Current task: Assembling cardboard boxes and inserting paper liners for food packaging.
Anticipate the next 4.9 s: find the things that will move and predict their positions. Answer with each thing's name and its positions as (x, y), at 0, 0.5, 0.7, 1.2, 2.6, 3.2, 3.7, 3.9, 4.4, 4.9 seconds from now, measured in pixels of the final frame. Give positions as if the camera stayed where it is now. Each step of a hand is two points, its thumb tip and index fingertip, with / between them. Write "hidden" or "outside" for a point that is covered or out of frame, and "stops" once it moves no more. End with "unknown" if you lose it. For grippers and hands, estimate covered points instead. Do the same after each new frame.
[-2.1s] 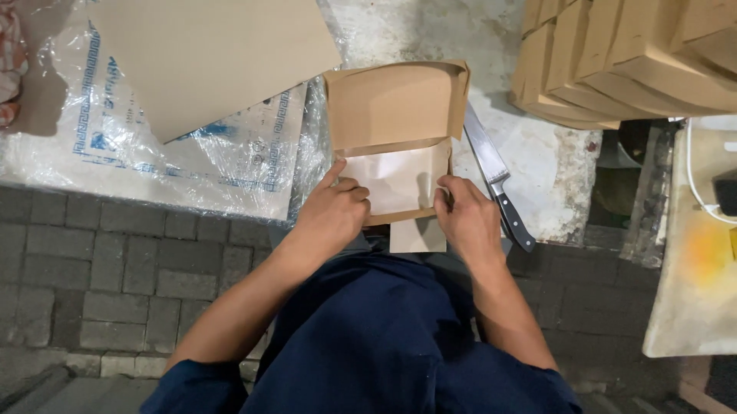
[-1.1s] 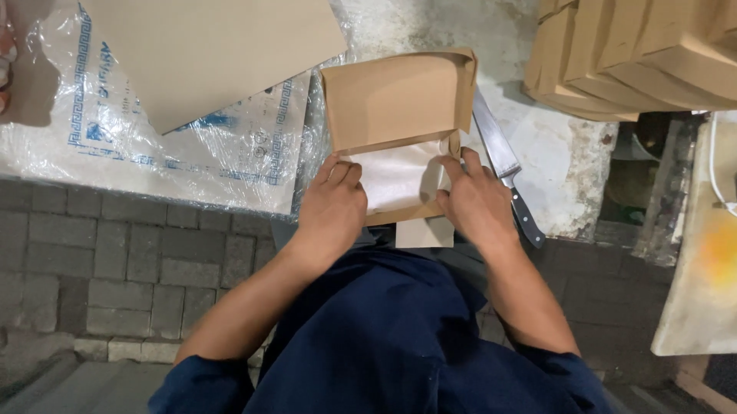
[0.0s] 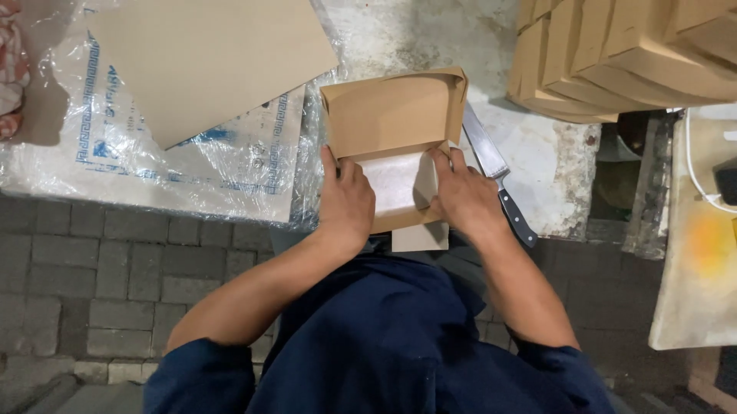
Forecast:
brown cardboard food box: (391, 149) (394, 138) (402, 143) (435, 178) (448, 174) outside hidden hidden hidden hidden
left hand: (348, 206)/(352, 181) (346, 130)/(304, 100) (351, 120)/(318, 93) (381, 221)/(392, 176) (411, 224)/(413, 189) (433, 214)/(434, 195) (320, 155)/(301, 109) (308, 152)/(299, 122) (333, 169)/(311, 125) (291, 139)/(274, 97)
right hand: (440, 200)/(435, 152) (432, 214)/(463, 164) (450, 197)/(471, 163) (475, 174)/(493, 149) (483, 237)/(500, 190) outside unknown

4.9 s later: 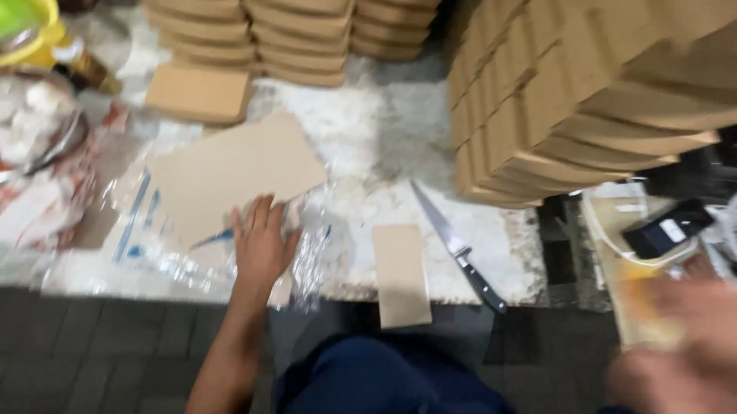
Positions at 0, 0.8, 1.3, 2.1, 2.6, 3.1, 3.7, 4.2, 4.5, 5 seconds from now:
brown cardboard food box: (198, 93) (198, 93) (197, 90) (387, 203) (418, 285) (439, 273) (283, 188) (381, 208) (393, 219) (391, 181)
beige paper liner: (402, 275) (392, 259) (389, 235) hidden hidden hidden (401, 240) (503, 293) (468, 255) (476, 236)
left hand: (294, 233)/(282, 203) (263, 172)/(251, 148) (220, 120)/(223, 104) (386, 234)/(388, 222) (381, 238)/(385, 208) (321, 245)/(360, 244) (251, 212)/(246, 212) (341, 211)/(344, 213) (366, 228)/(349, 199) (373, 210)/(378, 203)
right hand: (567, 350)/(574, 305) (408, 308)/(396, 287) (422, 283)/(407, 262) (405, 293)/(460, 227) (467, 305)/(480, 241) (489, 311)/(479, 262) (400, 308)/(405, 265) (546, 319)/(554, 320) (512, 274)/(520, 270) (492, 277)/(504, 272)

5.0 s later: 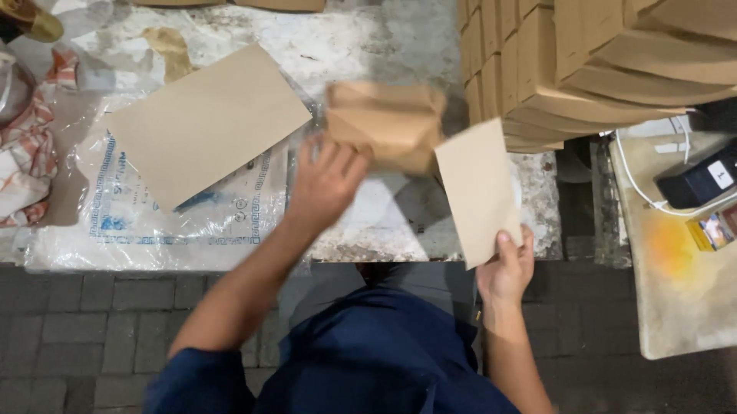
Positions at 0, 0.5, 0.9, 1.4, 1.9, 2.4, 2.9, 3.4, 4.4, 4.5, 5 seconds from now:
brown cardboard food box: (383, 127) (224, 74) (221, 85) stops
beige paper liner: (480, 190) (402, 184) (394, 187) (392, 186) (394, 185) (392, 185) (401, 202) (403, 199) (411, 242) (412, 240) (406, 243)
black-handled kitchen knife: (466, 206) (466, 206) (472, 208) (481, 307) (471, 322) (470, 319) (439, 284) (440, 267) (443, 267) (447, 268) (458, 278)
left hand: (361, 164)/(366, 155) (275, 143)/(258, 119) (398, 223)/(389, 170) (400, 217)/(390, 169) (402, 216)/(389, 170) (401, 215)/(389, 169) (423, 223)/(421, 182) (427, 225)/(424, 179) (428, 240)/(426, 198) (429, 239)/(426, 197) (422, 243)/(424, 201)
right hand: (499, 232)/(513, 225) (427, 219)/(444, 218) (460, 241)/(483, 220) (475, 337)/(484, 321) (470, 355)/(474, 334) (468, 350)/(470, 329) (430, 312)/(436, 297) (425, 295)/(432, 288) (428, 296)/(435, 288) (431, 296)/(438, 289) (447, 302)/(459, 291)

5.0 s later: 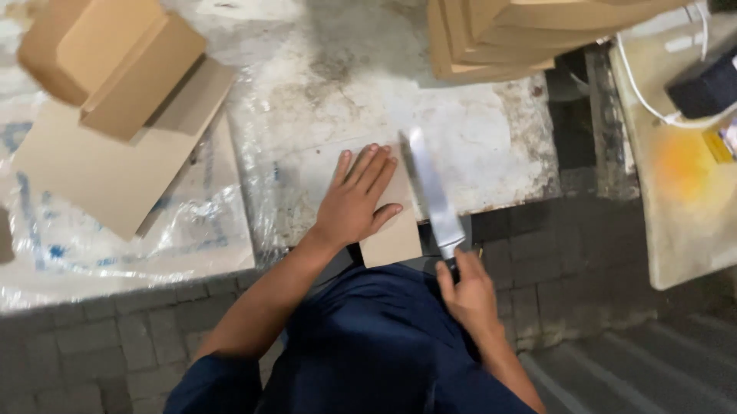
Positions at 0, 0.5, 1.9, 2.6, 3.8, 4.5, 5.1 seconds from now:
brown cardboard food box: (113, 63) (113, 63) (113, 63) (268, 124) (336, 146) stops
beige paper liner: (386, 213) (382, 212) outside (276, 155) (341, 185) stops
beige cut paper piece: hidden hidden (248, 64) (238, 44) stops
black-handled kitchen knife: (449, 239) (432, 141) (417, 117) stops
left hand: (403, 209)/(398, 162) (381, 243)/(387, 234) outside (255, 126)/(258, 114) (316, 204)/(310, 205) (290, 206)/(293, 191) (291, 207)/(291, 204)
right hand: (442, 263)/(453, 248) (439, 166)/(447, 147) (289, 154)/(270, 108) (352, 174)/(340, 172) (377, 205)/(382, 188) (388, 197)/(384, 157) (394, 208)/(381, 156)

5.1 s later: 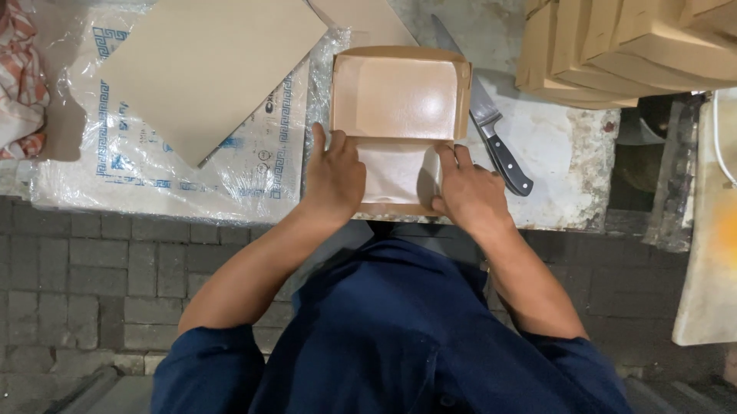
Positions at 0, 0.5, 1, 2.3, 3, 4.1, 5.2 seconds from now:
brown cardboard food box: (400, 135) (403, 135) (398, 137) (397, 171) (417, 144) (427, 31) hidden
left hand: (344, 179)/(343, 176) (333, 183)/(335, 178) (334, 190)/(326, 180) (340, 209)/(356, 163) (392, 201)/(378, 162) (384, 107)/(385, 48) unknown
right hand: (440, 204)/(440, 152) (437, 202)/(442, 150) (436, 201)/(441, 156) (429, 184)/(492, 132) (397, 207)/(416, 176) (421, 202)/(452, 157) (426, 206)/(422, 192)

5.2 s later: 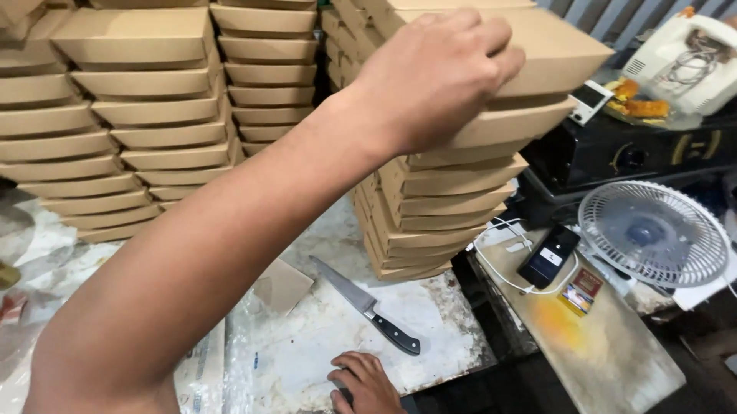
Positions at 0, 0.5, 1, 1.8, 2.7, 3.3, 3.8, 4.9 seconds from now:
brown cardboard food box: (524, 55) (493, 54) hidden hidden hidden hidden hidden hidden
black-handled kitchen knife: (367, 308) (367, 308) (367, 308) (363, 308) (216, 335) (206, 329) stops
brown cardboard food box: (136, 37) hidden hidden hidden hidden outside (235, 351) (298, 353)
right hand: (332, 388)/(329, 378) (330, 391)/(327, 380) (368, 370)/(366, 357) (384, 338)/(384, 316) (240, 340)/(239, 311) (169, 56)/(153, 18) (312, 354)/(303, 322) (370, 365)/(379, 347)

